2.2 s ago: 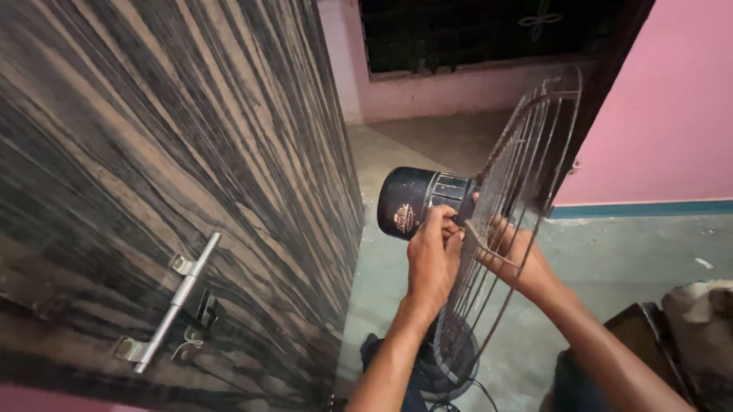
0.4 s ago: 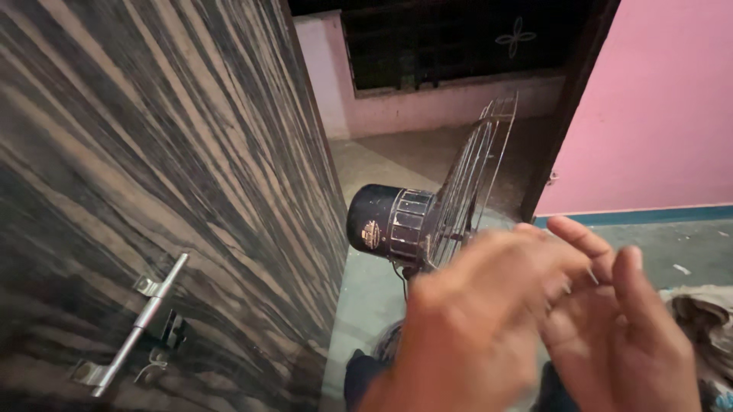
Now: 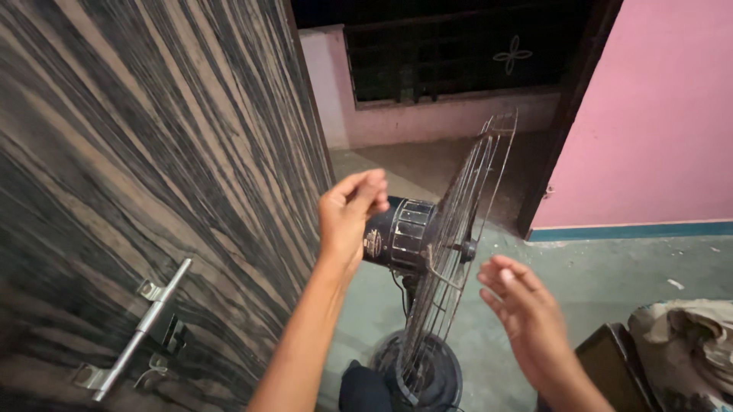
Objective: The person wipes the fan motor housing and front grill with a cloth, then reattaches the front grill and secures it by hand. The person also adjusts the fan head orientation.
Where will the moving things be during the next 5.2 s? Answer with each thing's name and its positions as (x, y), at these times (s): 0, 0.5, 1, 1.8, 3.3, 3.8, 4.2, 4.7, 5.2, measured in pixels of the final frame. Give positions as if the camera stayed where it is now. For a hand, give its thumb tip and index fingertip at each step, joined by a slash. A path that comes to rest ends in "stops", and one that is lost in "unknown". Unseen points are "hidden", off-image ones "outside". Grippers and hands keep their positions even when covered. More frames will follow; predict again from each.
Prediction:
black pedestal fan with wire grill: (415, 235) (415, 233) (413, 236) (440, 225) (458, 225) (465, 230) (482, 229) (489, 229) (492, 229)
left hand: (377, 177)/(384, 173) (357, 180)/(370, 191) (357, 200)/(369, 208) (357, 243)/(373, 241) (416, 204)/(428, 217) (415, 229)/(429, 238) (430, 251)/(440, 248) (438, 249)/(446, 248) (445, 249)/(448, 244)
right hand: (511, 274)/(494, 260) (456, 260)/(452, 247) (456, 260)/(440, 248) (485, 214)/(461, 220) (449, 258)/(496, 247) (473, 257)/(514, 238) (512, 259)/(527, 231) (521, 255)/(535, 223) (497, 241)/(518, 207)

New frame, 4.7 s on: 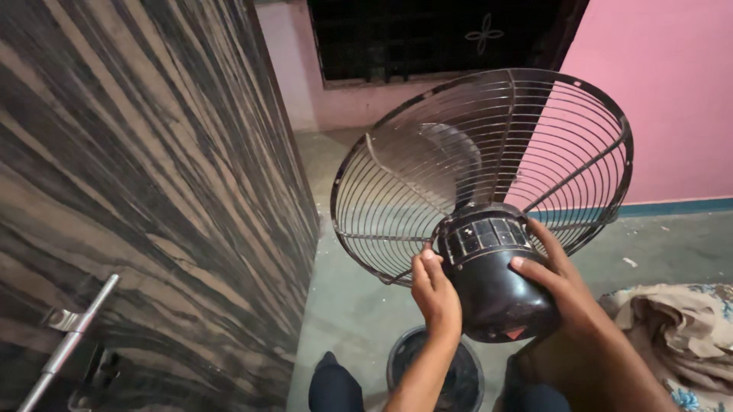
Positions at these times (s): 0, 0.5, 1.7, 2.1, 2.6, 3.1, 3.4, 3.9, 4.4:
left hand: (426, 253)/(434, 250) (434, 254)/(437, 246) (428, 233)/(426, 228) (435, 236)/(432, 225) (438, 236)/(437, 229) (436, 236)/(439, 227) (433, 238)/(439, 227) (437, 231)/(436, 223) (432, 236)/(435, 222)
right hand: (518, 261)/(530, 223) (492, 246)/(515, 208) (466, 263)/(486, 199) (464, 266)/(483, 202) (464, 268)/(483, 203) (463, 266)/(481, 201) stops

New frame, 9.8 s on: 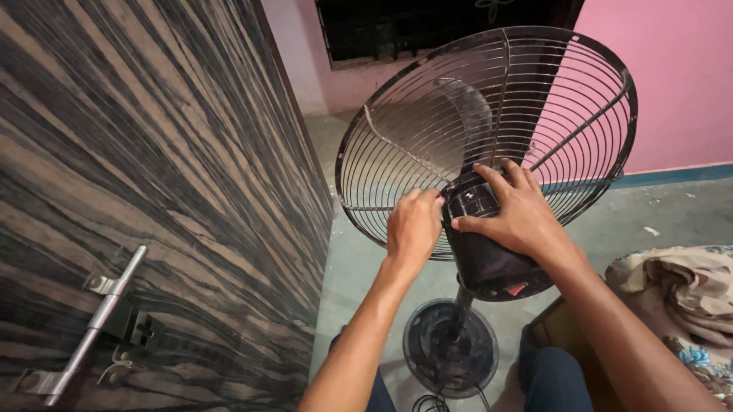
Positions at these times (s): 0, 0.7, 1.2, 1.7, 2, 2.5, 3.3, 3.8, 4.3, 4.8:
right hand: (457, 229)/(479, 167) (457, 228)/(479, 164) (458, 228)/(480, 164) (457, 228)/(479, 164) (458, 227)/(480, 164) (460, 226)/(479, 163) (466, 210)/(482, 163) (472, 205)/(485, 164) stops

